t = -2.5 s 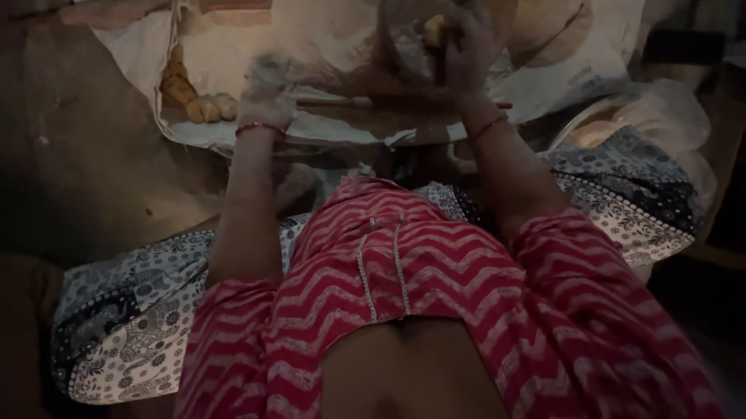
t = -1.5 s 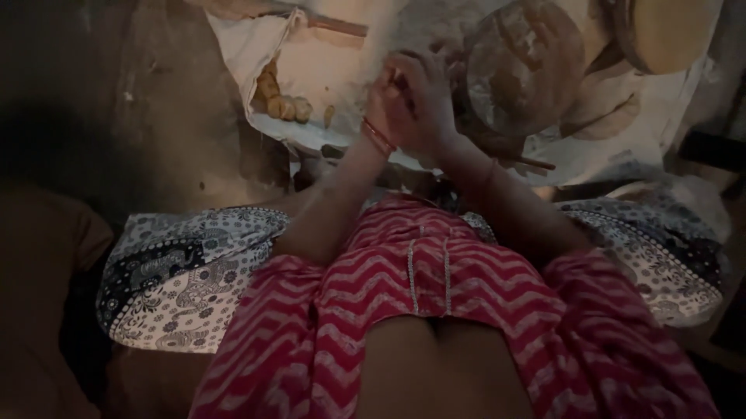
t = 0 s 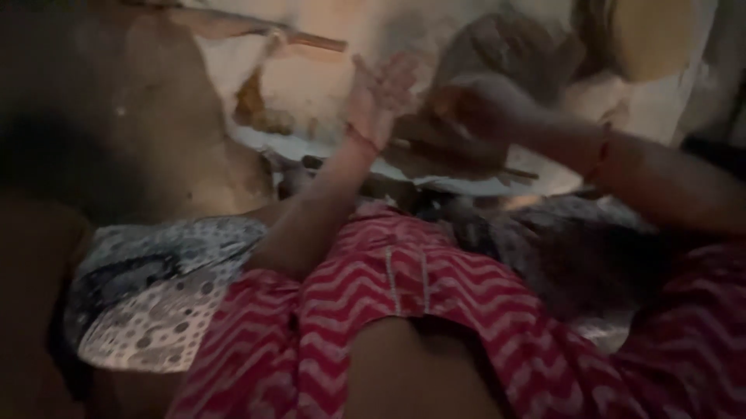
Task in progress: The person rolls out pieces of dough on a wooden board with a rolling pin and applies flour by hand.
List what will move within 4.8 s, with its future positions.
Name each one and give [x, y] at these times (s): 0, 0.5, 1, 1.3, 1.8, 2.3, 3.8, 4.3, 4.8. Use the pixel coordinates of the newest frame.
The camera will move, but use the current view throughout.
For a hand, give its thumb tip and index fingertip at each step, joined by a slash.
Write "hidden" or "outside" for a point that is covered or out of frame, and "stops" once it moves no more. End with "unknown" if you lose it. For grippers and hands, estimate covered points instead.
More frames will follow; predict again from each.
wooden rolling pin: [449, 158] [449, 158] [449, 158] [449, 158] [449, 158] [425, 110] [496, 7] stops
piece of yellow dough: hidden hidden hidden outside outside [462, 12] [461, 35] stops
left hand: [354, 57]/[399, 51] [528, 97]/[539, 59] [501, 36]/[520, 9] outside outside [468, 8]/outside outside [412, 3]/outside outside
right hand: [446, 112]/[439, 102] [479, 138]/[477, 98] [485, 75]/[476, 60] outside [566, 30]/[562, 17] [477, 136]/[478, 130] [531, 73]/[548, 53] [527, 87]/[539, 62] [529, 85]/[541, 67]

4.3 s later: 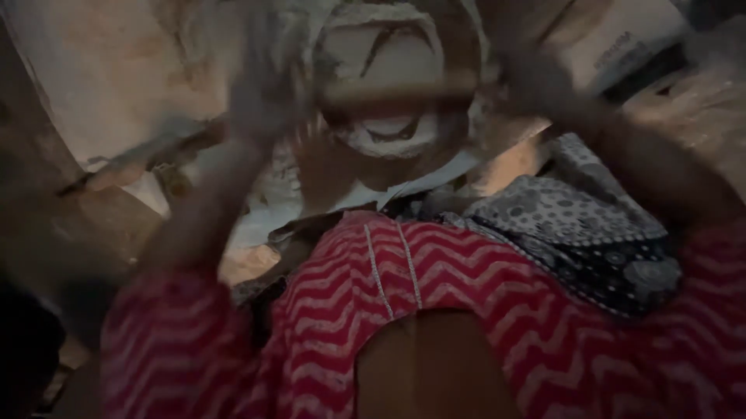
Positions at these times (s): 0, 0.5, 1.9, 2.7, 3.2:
wooden rolling pin: [396, 91] [397, 83] [390, 68] [387, 188] [371, 212]
piece of yellow dough: [390, 72] [390, 72] [390, 72] [396, 85] [404, 108]
left hand: [316, 108]/[300, 57] [309, 78]/[296, 44] [280, 46]/[248, 4] [396, 45]/[383, 28] [360, 147]/[383, 107]
right hand: [484, 106]/[487, 69] [487, 97]/[494, 68] [493, 69]/[489, 54] [454, 207]/[461, 197] [456, 214]/[462, 206]

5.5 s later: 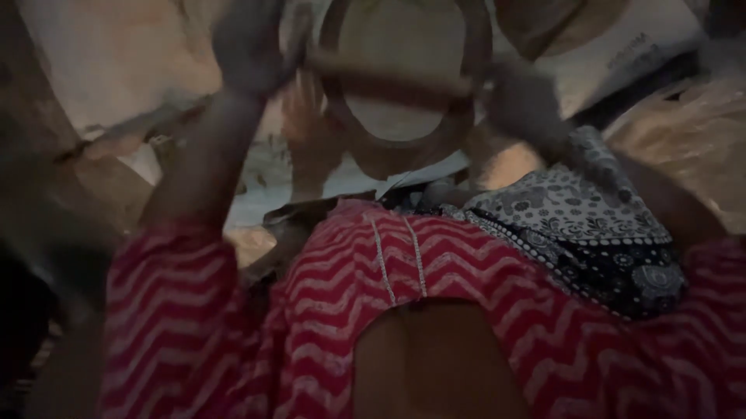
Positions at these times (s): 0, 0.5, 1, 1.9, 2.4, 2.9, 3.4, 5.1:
wooden rolling pin: [390, 77] [395, 148] [391, 34] [391, 110] [408, 132] [404, 64] [397, 59] [400, 50]
piece of yellow dough: [400, 64] [385, 55] [387, 77] [387, 77] [395, 57] stops
left hand: [301, 29]/outside [431, 92]/[440, 37] [277, 49]/outside [314, 82]/[287, 30] [427, 75]/[414, 21] [306, 49]/outside [288, 15]/outside [312, 29]/outside
right hand: [476, 105]/[483, 77] [455, 147]/[456, 139] [503, 47]/[510, 32] [481, 125]/[482, 110] [482, 132]/[486, 127] [511, 47]/[520, 27] [500, 48]/[513, 17] [523, 41]/[519, 22]

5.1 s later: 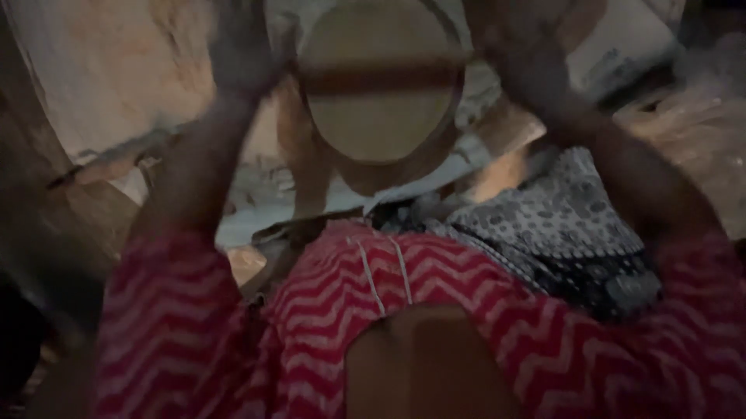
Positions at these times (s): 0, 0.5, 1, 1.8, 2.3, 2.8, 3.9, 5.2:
wooden rolling pin: [385, 70] [369, 158] [390, 161] stops
piece of yellow dough: [380, 77] [380, 77] [437, 102] outside outside outside stops
left hand: [297, 46]/[272, 3] [336, 113]/[312, 66] [392, 83]/[394, 49] [418, 80]/[412, 26] [419, 90]/[419, 36] [413, 84]/[412, 32] [230, 187]/[219, 183] [280, 121]/[293, 100]
right hand: [498, 65]/[494, 47] [465, 181]/[460, 170] [436, 104]/[424, 92] outside outside outside [391, 83]/[369, 41] [224, 174]/[193, 137]

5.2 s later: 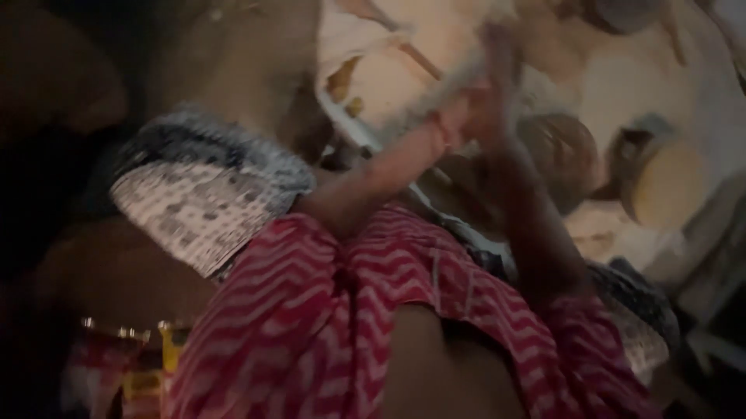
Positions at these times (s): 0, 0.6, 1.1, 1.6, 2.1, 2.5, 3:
wooden rolling pin: [460, 198] [460, 198] [460, 198] [460, 198] [460, 198] [460, 198] [456, 168]
piece of yellow dough: hidden hidden [458, 122] [473, 121] [515, 114] [553, 108] [596, 100]
left hand: [487, 89]/[504, 88] [507, 72]/[523, 57] [471, 73]/[515, 43] [475, 60]/[519, 72] [479, 56]/[478, 60] [481, 91]/[485, 63] [564, 132]/[591, 102]
right hand: [478, 79]/[493, 35] [488, 69]/[500, 21] [467, 94]/[479, 69] [476, 92]/[484, 73] unknown

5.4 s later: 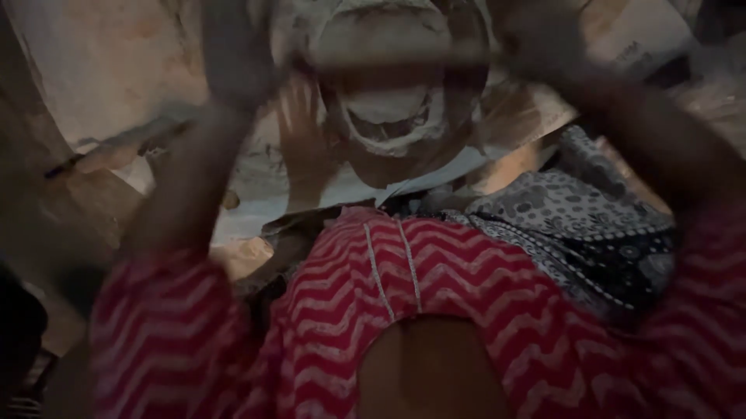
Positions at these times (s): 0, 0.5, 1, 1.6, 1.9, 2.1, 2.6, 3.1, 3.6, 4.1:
wooden rolling pin: [394, 61] [391, 48] [398, 55] [397, 133] [383, 173] [380, 172] [398, 176] [401, 122] [400, 67] [402, 69]
piece of yellow dough: [382, 64] [382, 64] [382, 64] [400, 29] [454, 36] [426, 77] outside [407, 60] [401, 56] [401, 56]
right hand: [488, 59]/[506, 48] [487, 45]/[510, 30] [492, 52]/[514, 31] [468, 146]/[468, 136] [469, 160]/[464, 153] [467, 164]/[467, 151] [467, 165]/[467, 152] [485, 133]/[486, 125] [503, 81]/[512, 67] [507, 69]/[511, 55]

